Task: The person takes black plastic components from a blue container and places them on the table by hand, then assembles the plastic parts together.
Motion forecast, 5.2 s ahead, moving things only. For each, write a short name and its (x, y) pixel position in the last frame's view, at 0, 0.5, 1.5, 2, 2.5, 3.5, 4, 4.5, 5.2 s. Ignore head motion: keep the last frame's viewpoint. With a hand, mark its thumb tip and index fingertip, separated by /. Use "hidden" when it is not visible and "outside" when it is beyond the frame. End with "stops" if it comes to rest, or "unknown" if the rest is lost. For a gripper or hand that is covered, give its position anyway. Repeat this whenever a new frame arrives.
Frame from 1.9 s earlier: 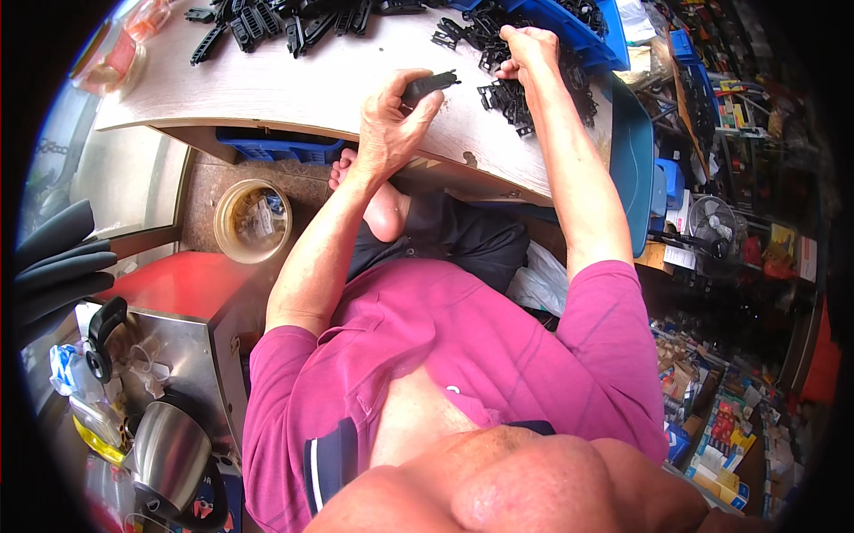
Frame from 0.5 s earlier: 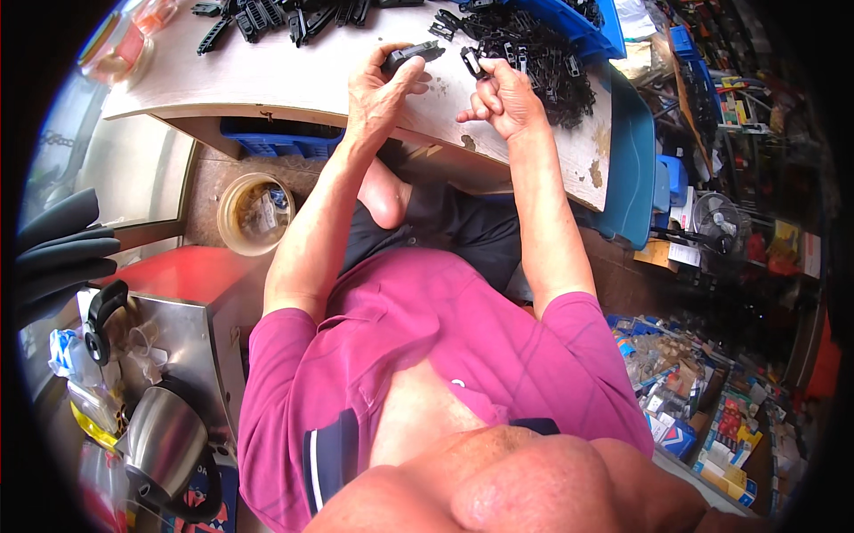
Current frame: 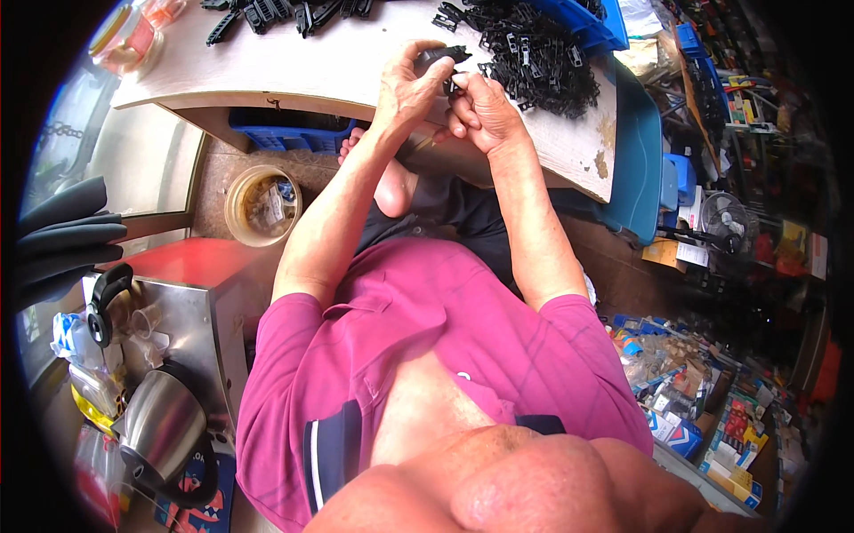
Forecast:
long black plastic buckle body: (442, 57) (422, 55) (434, 131) (433, 141) (443, 144) hidden hidden hidden hidden
small black plastic clip: (452, 87) (445, 96) (454, 131) (455, 144) (455, 146) hidden hidden hidden hidden
small black plastic clip: (447, 16) (447, 16) (447, 16) (447, 16) (447, 16) (429, 53) (492, 102) stops
left hand: (450, 63)/(441, 46) (434, 63)/(420, 50) (440, 142)/(434, 122) (440, 150)/(437, 131) (441, 138)/(440, 140) (434, 65)/(425, 51) (494, 113)/(490, 99) (488, 115)/(490, 97) (492, 105)/(489, 82)
right hand: (458, 74)/(455, 95) (455, 86)/(448, 97) (472, 120)/(469, 135) (468, 130)/(470, 146) (464, 140)/(454, 159) (627, 133)/(610, 132) (511, 105)/(502, 110) stops

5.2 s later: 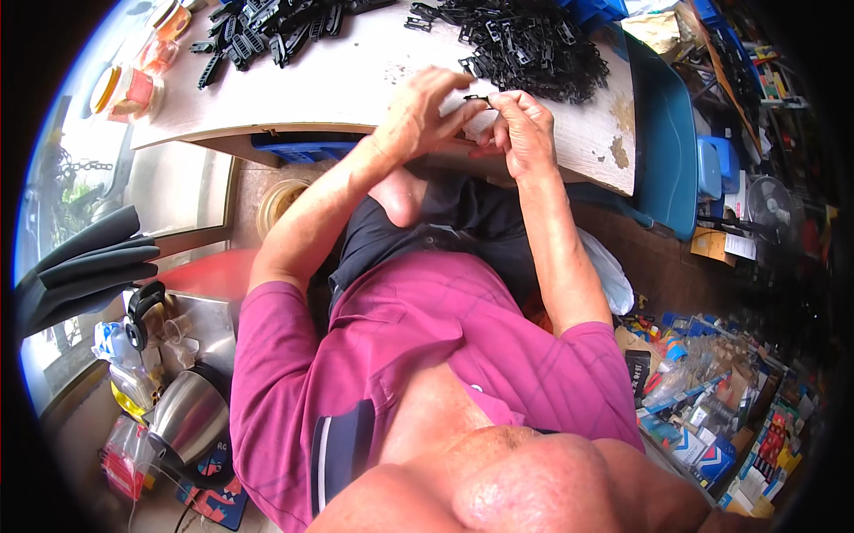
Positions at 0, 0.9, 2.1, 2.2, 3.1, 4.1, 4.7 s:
small black plastic clip: (479, 103) (485, 105) (475, 98) (474, 99) (405, 82) stops
long black plastic buckle body: hidden (386, 18) (458, 100) (457, 101) (426, 76) stops
small black plastic clip: hidden hidden hidden hidden hidden (424, 15) (406, 21)
left hand: (475, 101)/(467, 76) (384, 29)/(386, 10) (463, 106)/(463, 90) (464, 106)/(463, 89) (423, 44)/(417, 32) (425, 17)/(425, 9) (404, 22)/(398, 15)
right hand: (493, 94)/(491, 104) (499, 98)/(500, 107) (490, 88)/(493, 98) (490, 87)/(493, 99) (473, 84)/(473, 92) (470, 86)/(470, 92) (459, 85)/(459, 90)

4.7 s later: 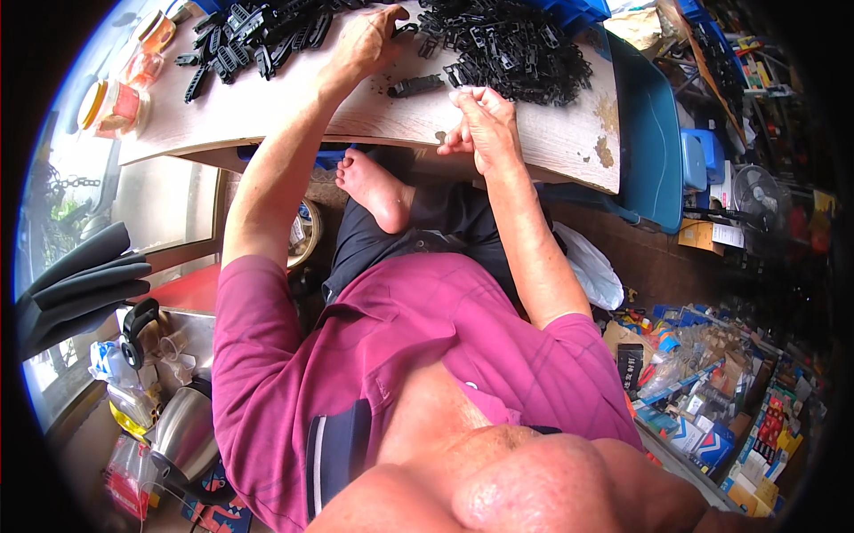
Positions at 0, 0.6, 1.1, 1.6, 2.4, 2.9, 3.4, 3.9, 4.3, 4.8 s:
long black plastic buckle body: (418, 85) (418, 85) (418, 85) (438, 87) (451, 103) (452, 106) (452, 106) (453, 107) (454, 103) (470, 111)
small black plastic clip: (406, 28) (469, 78) (467, 107) (480, 96) (477, 101) (476, 104) (478, 105) (478, 103) (470, 102) (476, 110)
left hand: (404, 28)/(398, 21) (474, 87)/(473, 68) (458, 98)/(456, 96) (432, 102)/(430, 80) (459, 111)/(459, 96) (459, 115)/(459, 101) unknown
right hand: (457, 93)/(457, 97) (469, 97)/(465, 88) (478, 106)/(471, 117) (501, 94)/(495, 104) (494, 93)/(494, 106) (496, 96)/(494, 108) (497, 99)/(495, 109) (496, 97)/(495, 109) (479, 97)/(480, 110) (485, 99)/(472, 113)

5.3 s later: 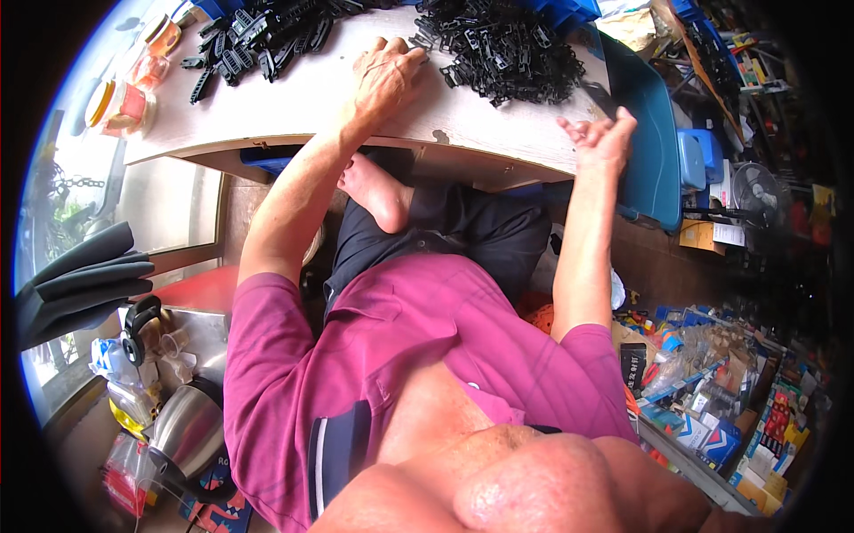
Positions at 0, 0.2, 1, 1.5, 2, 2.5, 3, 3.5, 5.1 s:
small black plastic clip: hidden hidden (447, 92) (451, 94) (458, 101) (455, 88) (453, 96) (445, 100) (399, 104)
long black plastic buckle body: hidden hidden hidden hidden (369, 10) (392, 78) (433, 98) (430, 102) (418, 95)
left hand: (422, 71)/(422, 58) (415, 75)/(406, 68) (433, 88)/(439, 96) (370, 8)/(372, 2) (381, 16)/outside (395, 88)/(390, 72) (434, 109)/(436, 93) (436, 110)/(436, 93) (416, 6)/(410, 3)
right hand: (624, 110)/(607, 137) (640, 118)/(620, 121) (465, 89)/(460, 93) (465, 87)/(465, 96) (474, 91)/(476, 102) (470, 81)/(469, 90) (468, 87)/(469, 94) (460, 93)/(461, 99) (445, 90)/(452, 99)

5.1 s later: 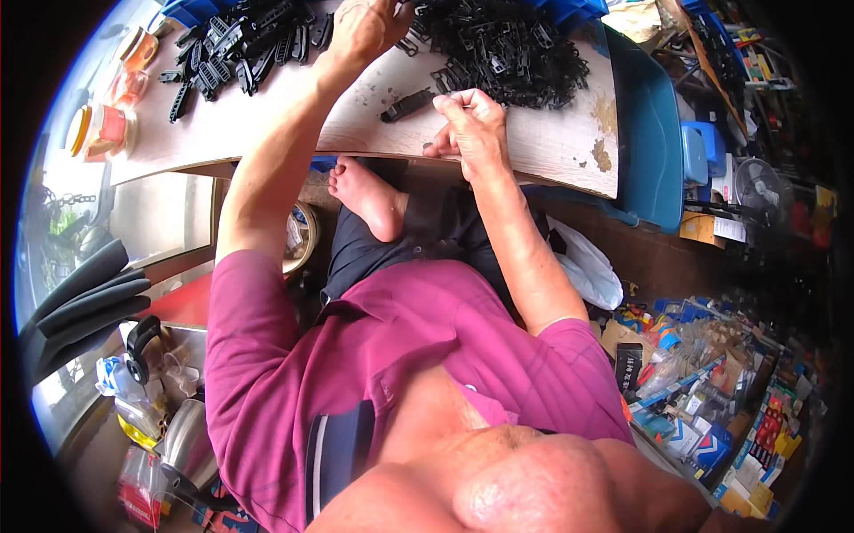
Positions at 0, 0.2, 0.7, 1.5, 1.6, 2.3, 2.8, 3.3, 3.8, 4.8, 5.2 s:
long black plastic buckle body: (411, 104) (411, 104) (411, 104) (411, 104) (411, 104) (411, 104) (412, 105) (416, 109) (419, 111) (423, 108) (436, 119)
small black plastic clip: hidden (389, 31) (409, 76) (439, 73) (436, 73) (423, 96) (448, 100) (442, 102) (439, 105) (438, 104) (444, 116)
small black plastic clip: hidden (402, 44) (395, 97) (366, 74) stops
left hand: (407, 3)/outside (377, 39)/(373, 35) (394, 75)/(400, 63) (407, 84)/(391, 54) (419, 97)/(408, 63) (421, 118)/(413, 91) (409, 114)/(402, 95) (430, 120)/(426, 102) (431, 121)/(425, 102) (427, 102)/(423, 102) (430, 108)/(430, 111)
right hand: (439, 98)/(447, 107) (436, 95)/(442, 104) (430, 86)/(433, 85) (434, 78)/(435, 84) (430, 81)/(432, 86) (435, 94)/(434, 102) (470, 94)/(465, 99) (461, 95)/(460, 100) (458, 96)/(457, 102) (450, 98)/(452, 105) (455, 104)/(444, 123)

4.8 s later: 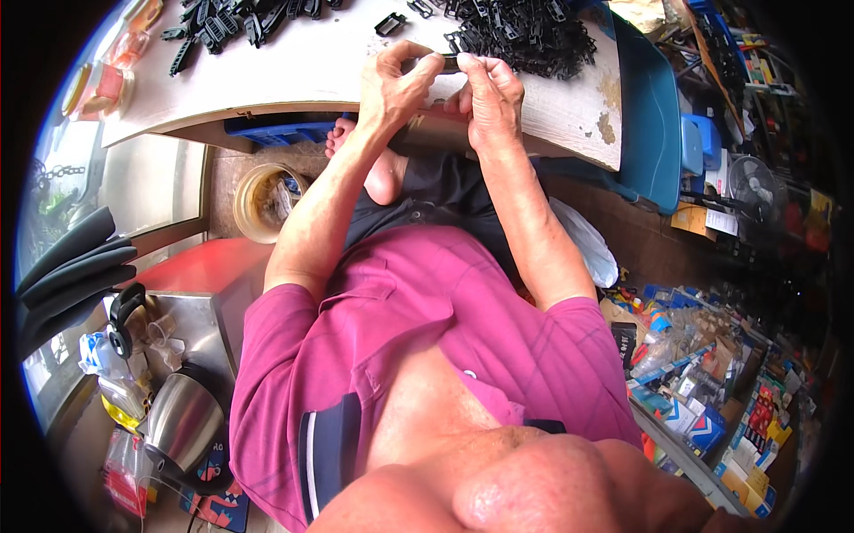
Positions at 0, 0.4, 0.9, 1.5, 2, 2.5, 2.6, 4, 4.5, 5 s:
long black plastic buckle body: (438, 63) (451, 73) (594, 69) hidden hidden hidden hidden hidden hidden hidden
small black plastic clip: (451, 63) (457, 73) (604, 80) hidden hidden hidden hidden hidden hidden hidden
small black plastic clip: (420, 8) (420, 8) (418, 7) (471, 37) (477, 65) (479, 67) (480, 67) (458, 58) (456, 63) (433, 62)
long black plastic buckle body: hidden hidden hidden hidden hidden outside outside (434, 62) (438, 66) (423, 65)
left hand: (441, 59)/(435, 61) (444, 64)/(442, 69) (411, 15)/(426, 5) (472, 32)/(469, 44) outside outside outside (439, 73)/(444, 53) (438, 77)/(447, 55) (416, 58)/(416, 57)
right hand: (464, 56)/(465, 65) (468, 63)/(456, 81) (614, 79)/(593, 98) (509, 55)/(503, 50) (494, 61)/(491, 66) (495, 60)/(495, 69) (495, 61)/(495, 70) (475, 53)/(475, 58) (473, 56)/(474, 64) (443, 50)/(452, 56)

